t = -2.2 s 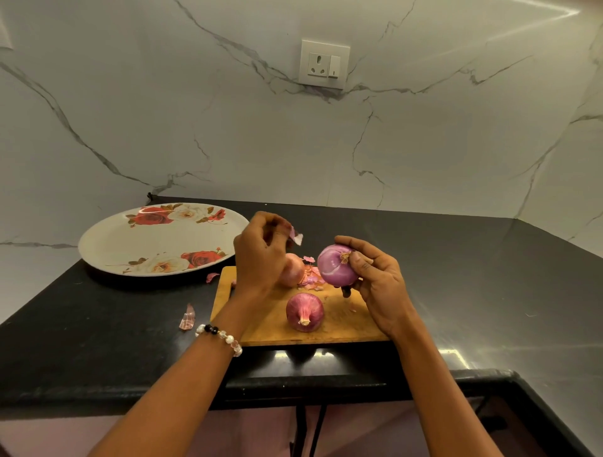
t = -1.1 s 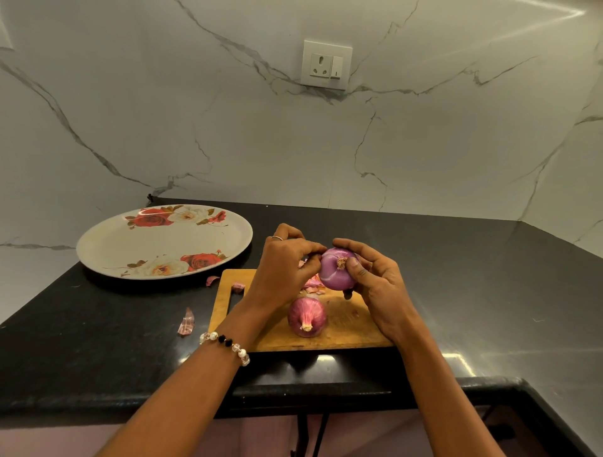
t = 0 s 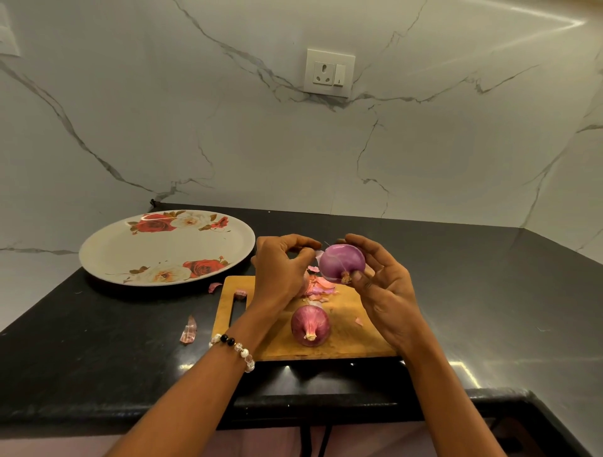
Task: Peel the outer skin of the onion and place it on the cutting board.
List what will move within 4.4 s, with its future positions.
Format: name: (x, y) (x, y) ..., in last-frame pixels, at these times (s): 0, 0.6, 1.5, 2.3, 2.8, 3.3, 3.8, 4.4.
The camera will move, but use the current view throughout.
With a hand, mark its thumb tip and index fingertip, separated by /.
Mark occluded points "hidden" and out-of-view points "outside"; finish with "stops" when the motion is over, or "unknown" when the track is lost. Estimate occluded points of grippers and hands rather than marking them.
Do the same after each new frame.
peeled purple onion: (341, 263) (368, 252) (354, 263) (350, 272) (363, 267) (364, 264) (362, 264) (358, 267)
left hand: (313, 243)/(318, 243) (311, 241)/(313, 241) (338, 260)/(336, 250) (331, 271)/(331, 261) (329, 268)/(335, 262) (335, 261)/(333, 247) (331, 263)/(337, 264) (316, 253)/(326, 242)
right hand: (350, 271)/(349, 240) (371, 261)/(378, 235) (369, 259)/(356, 244) (364, 261)/(349, 251) (377, 258)/(365, 256) (377, 256)/(366, 253) (377, 256)/(366, 253) (369, 258)/(357, 253)

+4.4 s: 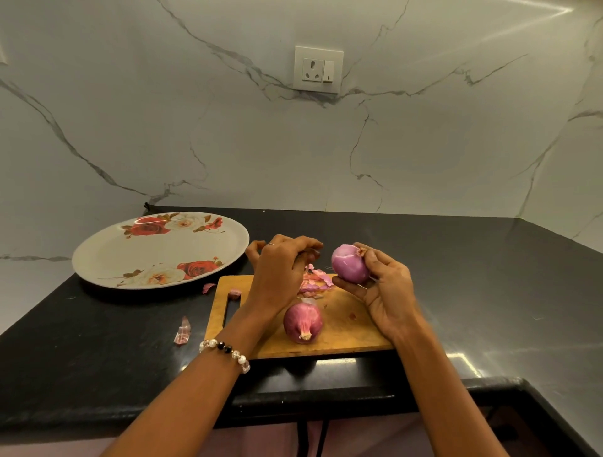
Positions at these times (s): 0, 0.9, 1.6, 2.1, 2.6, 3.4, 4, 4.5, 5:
peeled purple onion: (351, 263) (343, 268) (357, 267) (348, 265) (347, 266) (348, 265) (343, 266) (337, 267) (336, 272)
left hand: (308, 250)/(319, 239) (325, 267)/(327, 261) (323, 268)/(324, 263) (326, 262)/(327, 256) (331, 265)/(324, 259) (327, 260)/(325, 261) (333, 267)/(328, 260) (330, 265)/(326, 258) (321, 265)/(327, 260)
right hand: (362, 253)/(350, 249) (352, 256)/(345, 250) (368, 252)/(360, 253) (359, 251)/(348, 251) (356, 252)/(345, 251) (359, 252)/(348, 252) (345, 258)/(342, 249) (337, 265)/(338, 248) (340, 264)/(334, 255)

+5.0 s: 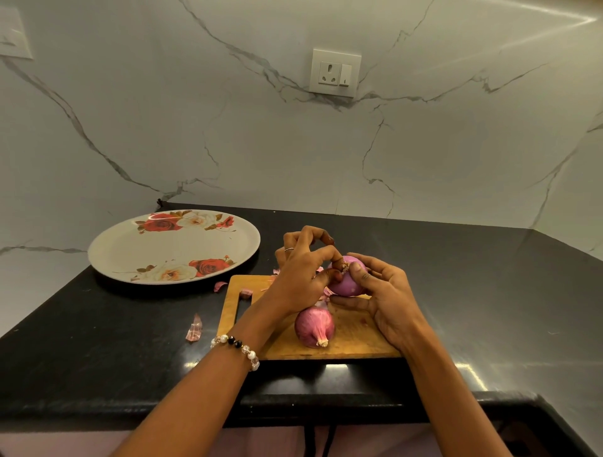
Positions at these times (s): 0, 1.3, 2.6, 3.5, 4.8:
peeled purple onion: (348, 276) (343, 252) (344, 263) (343, 271) (337, 255)
left hand: (333, 268)/(339, 264) (345, 266)/(339, 223) (356, 287)/(349, 230) (352, 290)/(353, 248) (339, 270)/(340, 227)
right hand: (352, 268)/(346, 259) (349, 267)/(364, 244) (361, 260)/(363, 254) (368, 258)/(363, 258) (356, 255)/(358, 242)

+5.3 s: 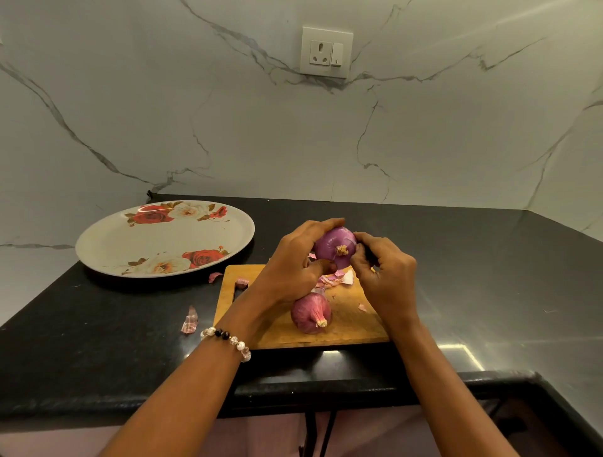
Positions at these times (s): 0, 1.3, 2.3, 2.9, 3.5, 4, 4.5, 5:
peeled purple onion: (335, 247) (336, 244) (313, 226) (343, 247) (346, 251) stops
left hand: (334, 262)/(338, 218) (335, 261)/(336, 216) (320, 234)/(304, 199) (336, 245)/(329, 210) (333, 255)/(333, 222) (330, 251)/(327, 220) (328, 250)/(327, 220) (320, 242)/(323, 223)
right hand: (354, 244)/(354, 235) (368, 238)/(365, 229) (369, 241)/(364, 234) (328, 267)/(347, 222) (325, 267)/(345, 225) (321, 268)/(344, 228) stops

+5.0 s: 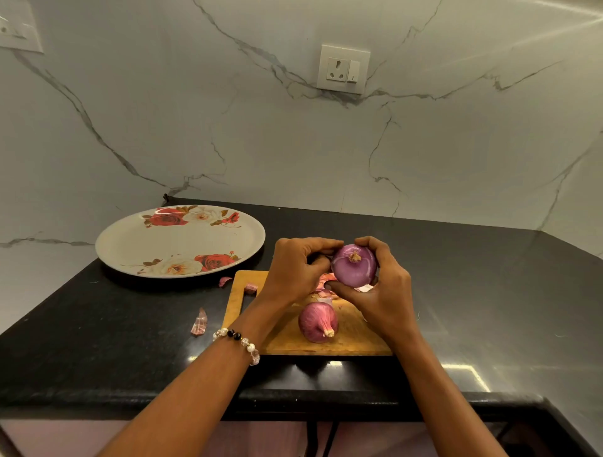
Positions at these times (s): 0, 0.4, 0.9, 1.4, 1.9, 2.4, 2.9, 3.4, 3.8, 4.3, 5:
peeled purple onion: (354, 266) (366, 257) (359, 262) (353, 263) (372, 253) (377, 256) (359, 261) (351, 266) (359, 258) (380, 251) (352, 269)
left hand: (330, 252)/(334, 234) (339, 252)/(340, 236) (334, 253)/(336, 236) (334, 258)/(336, 241) (340, 255)/(349, 244) (337, 248)/(341, 239) (342, 258)/(340, 240) (335, 260)/(335, 248) (327, 250)/(334, 245) (331, 250)/(333, 245) (339, 267)/(338, 255)
right hand: (328, 281)/(356, 241) (339, 271)/(374, 235) (333, 279)/(363, 237) (329, 281)/(358, 238) (366, 251)/(364, 243) (370, 256)/(372, 245) (334, 283)/(355, 238) (327, 285)/(348, 242) (337, 276)/(359, 235) (362, 263)/(384, 232) (328, 288)/(346, 245)

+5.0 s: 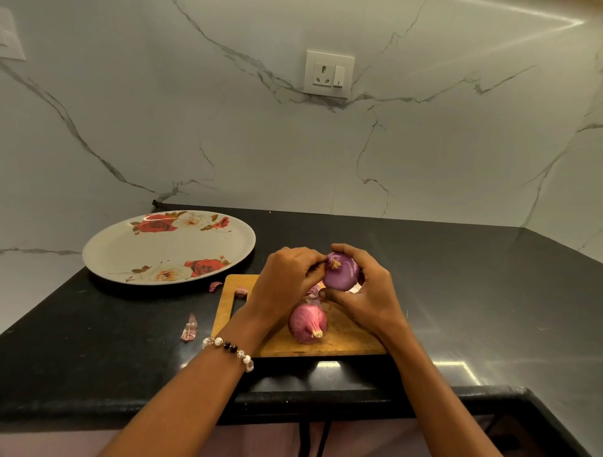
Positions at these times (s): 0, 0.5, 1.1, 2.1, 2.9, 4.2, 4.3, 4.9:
peeled purple onion: (340, 270) (338, 270) (344, 264) (351, 261) (339, 274) stops
left hand: (327, 268)/(326, 257) (326, 264)/(320, 260) (323, 248)/(322, 244) (310, 246)/(310, 239) (326, 269)/(325, 259) (323, 257)/(324, 244) (325, 262)/(326, 249) (315, 249)/(316, 246)
right hand: (318, 290)/(334, 247) (316, 286)/(334, 247) (320, 281)/(344, 240) (328, 278)/(354, 239) (316, 291)/(334, 252) (318, 287)/(340, 249) stops

